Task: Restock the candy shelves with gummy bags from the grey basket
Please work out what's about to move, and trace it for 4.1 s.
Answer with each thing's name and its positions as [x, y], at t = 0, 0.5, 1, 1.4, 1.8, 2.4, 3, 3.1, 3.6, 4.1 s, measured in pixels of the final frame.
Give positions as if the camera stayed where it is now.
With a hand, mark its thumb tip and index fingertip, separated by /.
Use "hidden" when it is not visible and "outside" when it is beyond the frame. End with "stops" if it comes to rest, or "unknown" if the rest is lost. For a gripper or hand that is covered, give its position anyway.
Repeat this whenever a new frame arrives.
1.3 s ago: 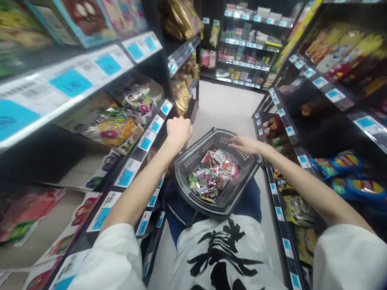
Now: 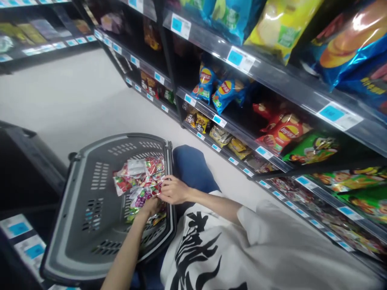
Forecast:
grey plastic shopping basket: [112, 205] [114, 205] [127, 200] [131, 198] stops
purple grape gummy bag: [143, 198] [143, 198] [143, 198] [139, 194] [119, 192] [124, 174] [124, 174] [123, 173] [124, 174] [120, 182]
right hand: [158, 197]/[164, 197] [158, 200]/[165, 200] [156, 199]/[166, 201] [151, 200]/[160, 195] [137, 196]/[141, 181] [137, 181]/[143, 176] [138, 181]/[143, 175] [137, 182]/[143, 175] [139, 181]/[144, 174] [139, 194]/[129, 185]

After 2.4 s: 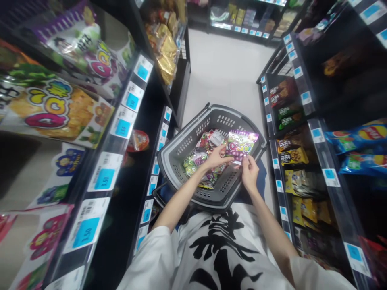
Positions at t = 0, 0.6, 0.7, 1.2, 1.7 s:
left hand: [236, 161]/[233, 148] [236, 162]/[232, 148] [236, 162]/[232, 148] [234, 159]/[227, 141] [226, 145]/[238, 151]
right hand: [244, 158]/[242, 156] [243, 158]/[242, 155] [243, 158]/[241, 155] [242, 158]/[242, 155] [231, 164]/[233, 154]

